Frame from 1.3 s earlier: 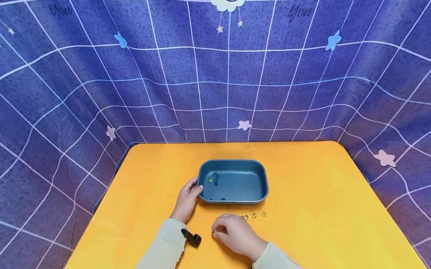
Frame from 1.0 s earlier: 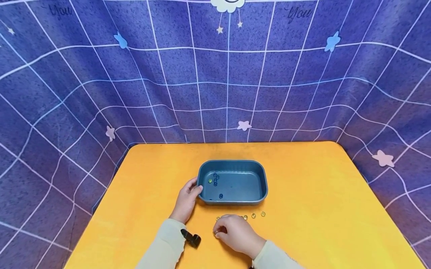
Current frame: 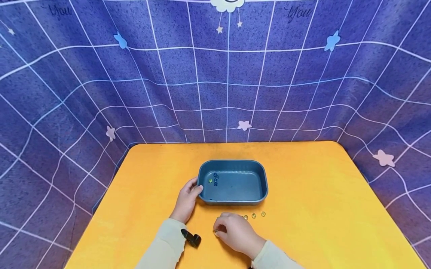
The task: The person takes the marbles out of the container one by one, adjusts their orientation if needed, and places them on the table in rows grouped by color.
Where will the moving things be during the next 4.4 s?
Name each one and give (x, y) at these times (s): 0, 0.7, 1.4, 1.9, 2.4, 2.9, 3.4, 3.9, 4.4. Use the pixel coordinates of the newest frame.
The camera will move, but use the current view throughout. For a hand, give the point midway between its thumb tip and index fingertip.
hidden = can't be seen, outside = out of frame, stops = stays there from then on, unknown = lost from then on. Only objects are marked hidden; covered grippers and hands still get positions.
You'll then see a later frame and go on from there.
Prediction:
yellow glass marble: (210, 181) (210, 181) hidden hidden hidden (207, 187) (205, 189) (205, 186) (206, 180)
right hand: (210, 233) (208, 192) (201, 176) (202, 178) (204, 181) (202, 186) (200, 189) (201, 185) (202, 180)

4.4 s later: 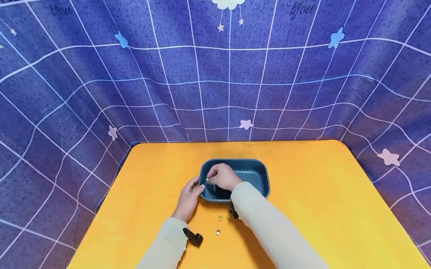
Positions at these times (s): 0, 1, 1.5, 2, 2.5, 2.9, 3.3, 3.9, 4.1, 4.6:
yellow glass marble: (208, 179) (224, 185) (244, 193) (267, 201) (276, 206) (274, 212) (275, 212) (276, 212) (276, 212) hidden
right hand: (203, 180) (218, 187) (238, 195) (262, 203) (271, 208) (269, 213) (271, 213) (271, 212) (271, 212) (264, 207)

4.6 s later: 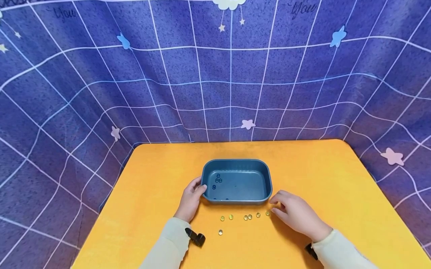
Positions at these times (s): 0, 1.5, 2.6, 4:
right hand: (266, 207) (231, 184) (230, 187) (222, 178)

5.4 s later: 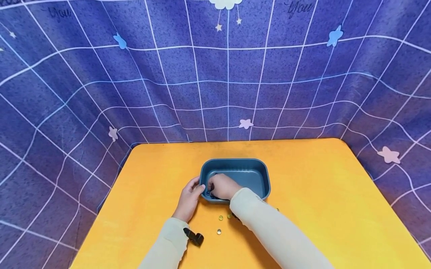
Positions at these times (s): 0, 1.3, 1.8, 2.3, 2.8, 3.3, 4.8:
blue glass marble: (209, 192) (211, 194) (224, 209) (230, 219) (229, 226) (230, 230) (229, 230)
right hand: (206, 192) (206, 196) (217, 210) (224, 221) (222, 229) (223, 231) (222, 221)

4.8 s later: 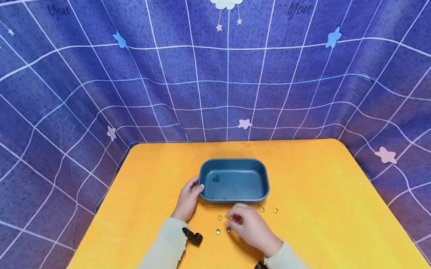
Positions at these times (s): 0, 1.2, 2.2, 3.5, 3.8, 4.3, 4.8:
dark blue glass marble: (212, 198) hidden hidden (211, 190) (215, 192) (218, 199) (221, 211)
right hand: (222, 221) (208, 191) (203, 196) (205, 192) (210, 193) (212, 200) (215, 213)

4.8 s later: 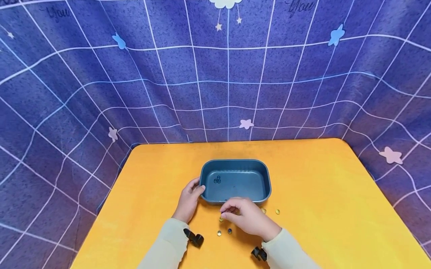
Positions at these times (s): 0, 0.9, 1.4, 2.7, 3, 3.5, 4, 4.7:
dark blue glass marble: (222, 213) (228, 227) (230, 229) (240, 230) stops
right hand: (216, 214) (222, 229) (225, 231) (234, 232) (234, 232) (237, 229) (236, 231) (242, 219)

